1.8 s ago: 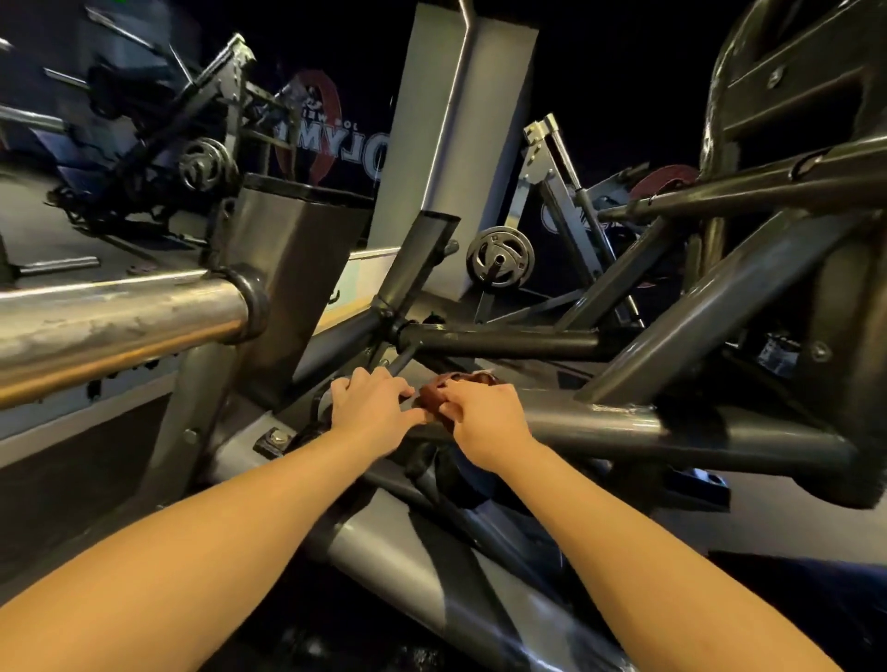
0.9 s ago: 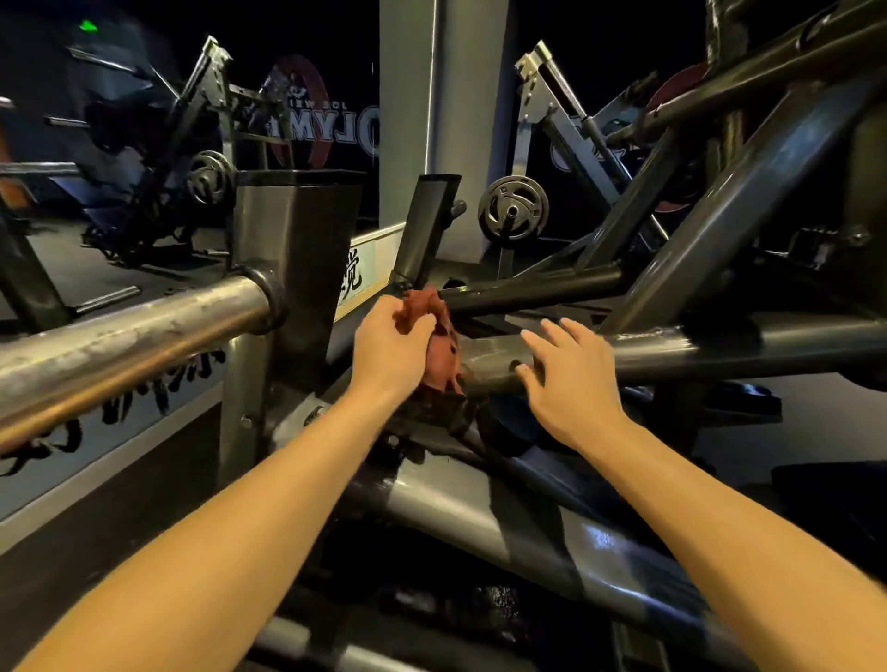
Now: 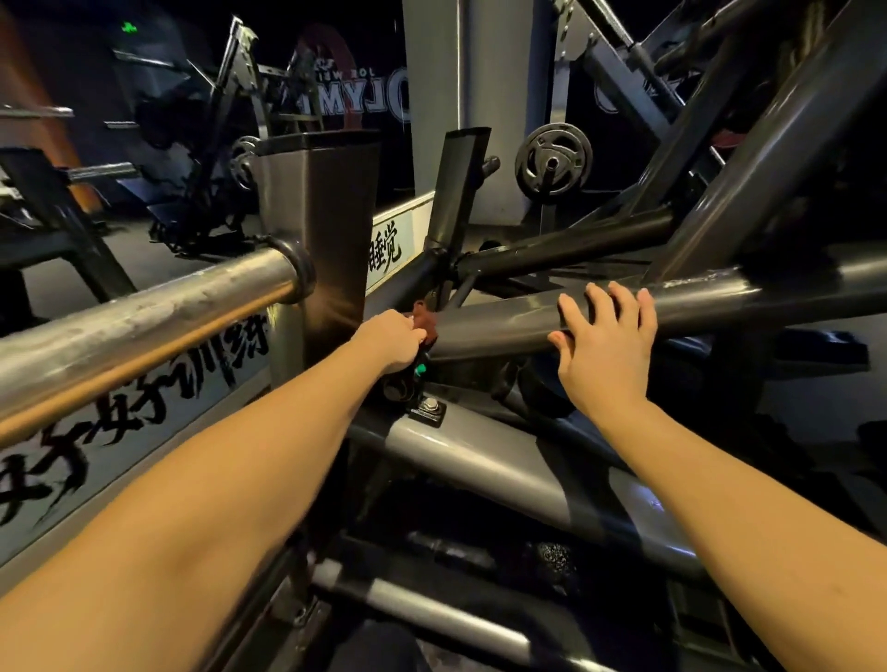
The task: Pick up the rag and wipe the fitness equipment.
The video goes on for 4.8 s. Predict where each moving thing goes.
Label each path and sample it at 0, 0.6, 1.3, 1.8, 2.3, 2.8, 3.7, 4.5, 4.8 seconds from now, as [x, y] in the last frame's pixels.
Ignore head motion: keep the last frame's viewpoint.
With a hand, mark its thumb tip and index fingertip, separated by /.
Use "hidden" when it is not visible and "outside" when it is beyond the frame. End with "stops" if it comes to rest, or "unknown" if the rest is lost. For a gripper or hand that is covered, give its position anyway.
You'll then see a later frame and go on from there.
reddish-brown rag: [423, 324] [525, 290] [533, 283] [492, 318] [476, 337] [516, 317] [617, 338] [681, 313] [853, 281]
left hand: [419, 328]/[403, 340] [516, 296]/[519, 297] [525, 286]/[524, 283] [485, 330]/[488, 303] [451, 339]/[463, 332] [536, 364]/[541, 326] [594, 358]/[611, 322] [560, 325]/[548, 291] [562, 326]/[552, 292]
right hand: [559, 330]/[572, 296] [560, 333]/[570, 292] [625, 336]/[637, 298] [631, 347]/[631, 298] [638, 339]/[634, 298] [642, 342]/[635, 298] [636, 336]/[617, 323] [663, 303]/[680, 315] [828, 258]/[838, 276]

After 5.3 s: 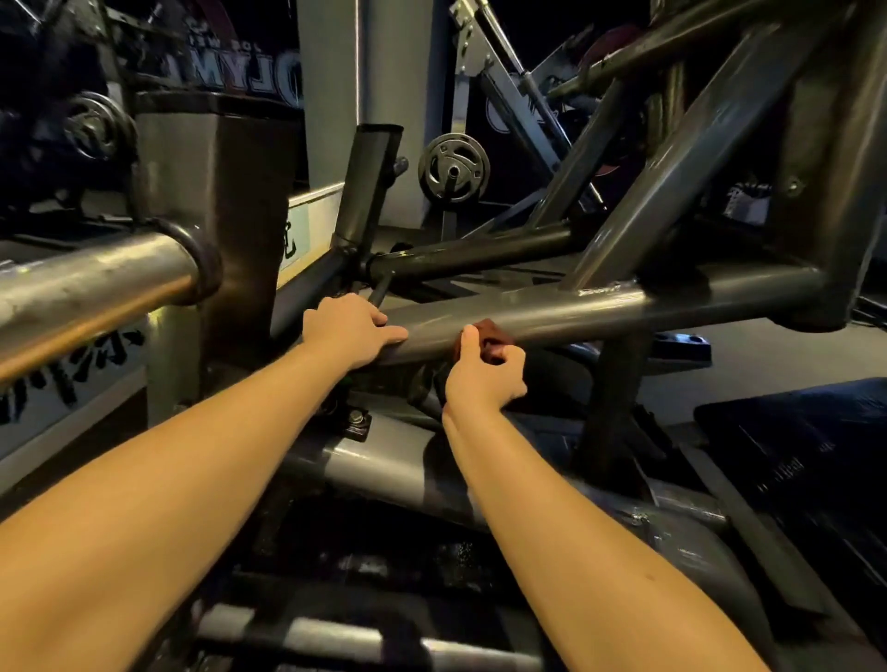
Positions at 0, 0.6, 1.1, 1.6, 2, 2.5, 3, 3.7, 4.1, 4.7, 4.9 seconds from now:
reddish-brown rag: [486, 339] [405, 358] [717, 280] [631, 288] [654, 283] [559, 473] [525, 531] [407, 467] [359, 433] [365, 391] [362, 397]
left hand: [406, 327]/[386, 316] [388, 326]/[368, 317] [503, 308]/[498, 301] [504, 307]/[496, 295] [507, 308]/[495, 292] [544, 452]/[549, 466] [490, 487]/[496, 503] [346, 448]/[345, 440] [287, 439]/[262, 411] [317, 452]/[271, 417] [314, 451]/[267, 414]
right hand: [473, 329]/[483, 348] [397, 348]/[412, 362] [700, 260]/[701, 285] [611, 291]/[622, 288] [638, 288]/[638, 287] [562, 420]/[555, 427] [540, 480]/[550, 483] [393, 429]/[398, 422] [382, 448]/[383, 420] [360, 386]/[355, 394] [371, 408]/[374, 429]

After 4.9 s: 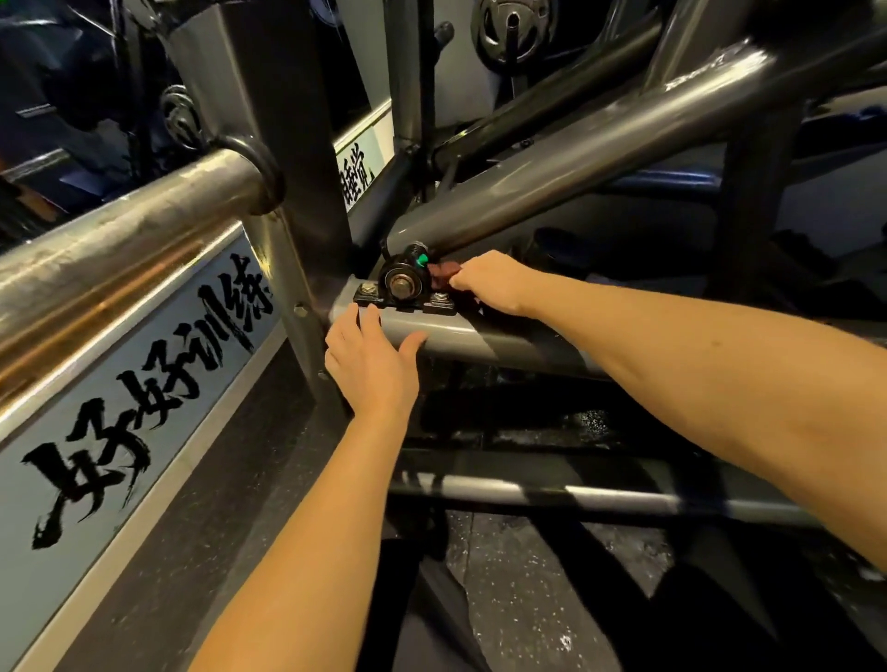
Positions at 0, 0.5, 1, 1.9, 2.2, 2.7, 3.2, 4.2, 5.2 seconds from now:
reddish-brown rag: [446, 276] [486, 318] [492, 323] [427, 365] [403, 346] [390, 315] [364, 319] [503, 350] [506, 326]
left hand: [416, 331]/[370, 307] [416, 333]/[372, 312] [415, 336]/[376, 309] [424, 345]/[399, 320] [378, 330]/[373, 316] [422, 340]/[381, 308] [380, 342]/[349, 316] [505, 377]/[488, 341] [452, 346]/[413, 316]
right hand: [457, 285]/[463, 303] [462, 350]/[458, 319] [488, 362]/[468, 332] [407, 320]/[408, 330] [429, 317]/[418, 306] [507, 332]/[512, 304] [509, 332]/[510, 302] [555, 337]/[521, 315] [494, 348]/[500, 329]

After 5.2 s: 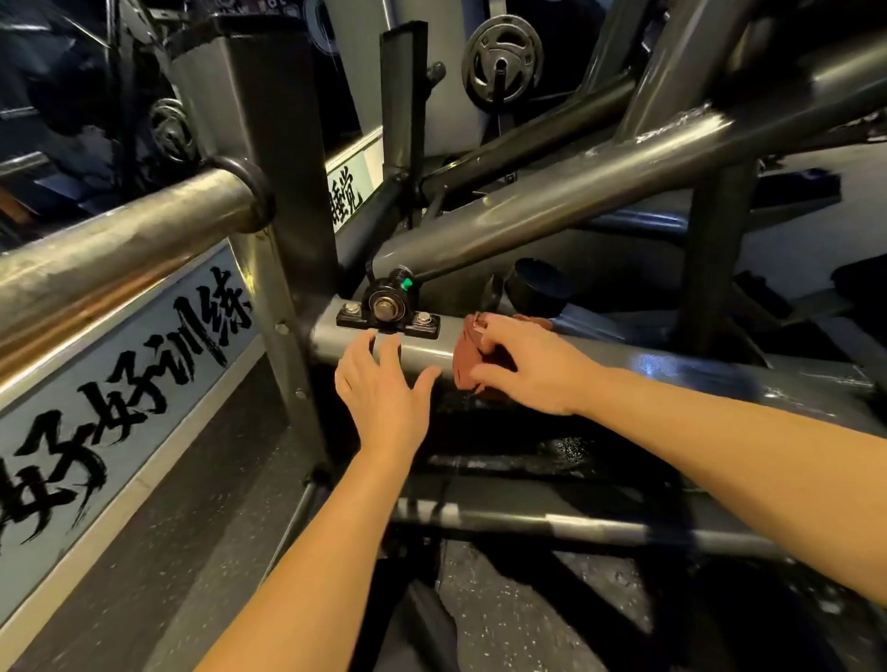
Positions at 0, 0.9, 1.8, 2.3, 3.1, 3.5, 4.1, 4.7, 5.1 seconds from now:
reddish-brown rag: [485, 352] [487, 332] [563, 375] [626, 380] [564, 354] [650, 351] [726, 387] [794, 415] [728, 400]
left hand: [432, 370]/[394, 339] [432, 369]/[395, 340] [472, 378]/[448, 346] [545, 360]/[521, 333] [542, 365]/[519, 337] [544, 362]/[519, 337] [545, 358]/[522, 338] [635, 378]/[614, 357] [647, 379]/[626, 354]
right hand: [472, 373]/[479, 355] [477, 321]/[476, 314] [554, 413]/[546, 353] [605, 404]/[604, 361] [558, 344]/[548, 325] [639, 335]/[655, 354] [698, 374]/[720, 359] [766, 380]/[817, 396] [694, 389]/[705, 365]

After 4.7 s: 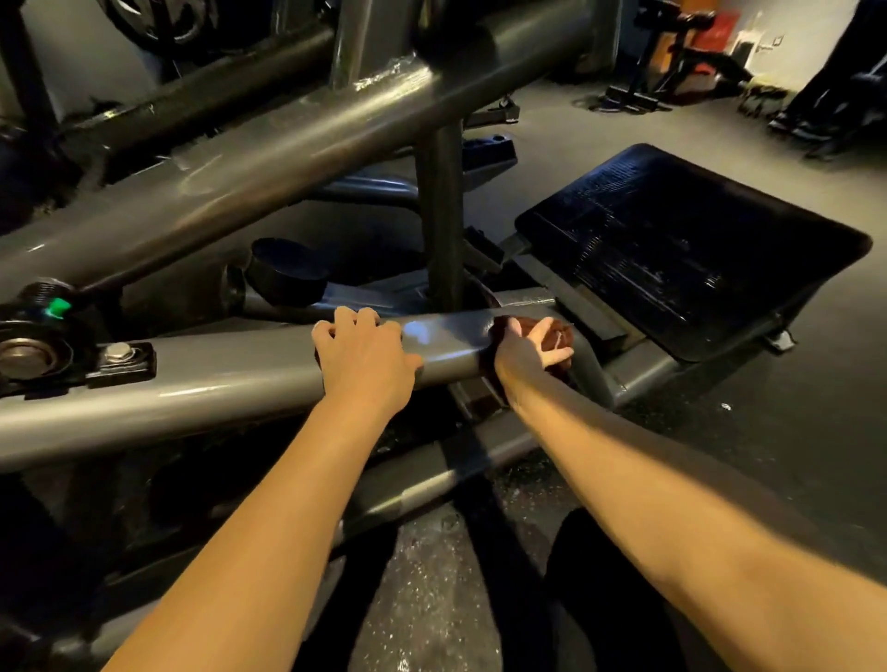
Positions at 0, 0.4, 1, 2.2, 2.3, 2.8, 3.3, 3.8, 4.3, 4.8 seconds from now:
reddish-brown rag: [534, 339] [493, 343] [470, 305] [531, 307] [537, 309] [532, 311] [563, 321] [560, 336] [596, 356] [600, 364]
left hand: [419, 348]/[394, 332] [429, 345]/[404, 325] [428, 339]/[406, 324] [523, 333]/[479, 316] [529, 332]/[486, 313] [536, 336]/[502, 311] [543, 329]/[504, 307] [547, 326]/[511, 310] [567, 326]/[536, 305] [594, 329]/[569, 310]
right hand: [512, 317]/[542, 319] [467, 341]/[468, 316] [451, 306]/[453, 323] [535, 302]/[521, 300] [540, 309]/[522, 300] [527, 311]/[504, 306] [558, 311]/[541, 315] [554, 366]/[554, 321] [580, 378]/[597, 333] [593, 385]/[604, 342]

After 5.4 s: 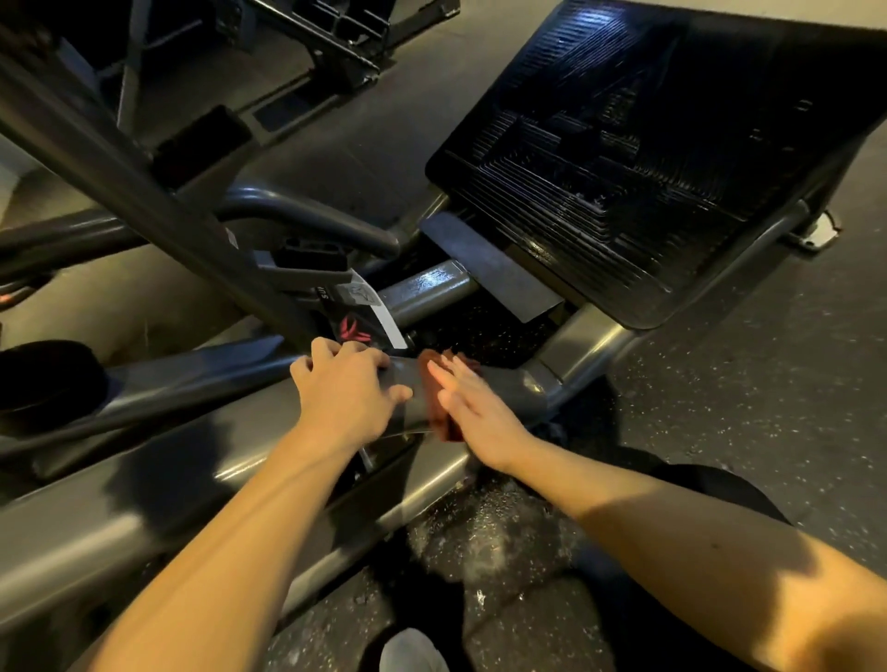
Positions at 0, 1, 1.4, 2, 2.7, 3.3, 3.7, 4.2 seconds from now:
reddish-brown rag: [442, 391] [511, 378] [489, 382] [502, 395] [520, 415] [531, 393] [563, 328] [585, 327]
left hand: [412, 379]/[389, 350] [445, 383]/[420, 366] [454, 384]/[432, 370] [452, 394]/[432, 371] [454, 493]/[437, 472] [442, 482]/[419, 466] stops
right hand: [445, 389]/[435, 359] [505, 380]/[500, 368] [489, 390]/[476, 367] [510, 369]/[485, 357] [524, 391]/[508, 381] [533, 395]/[523, 382] [574, 346]/[551, 327] [595, 357]/[576, 335]

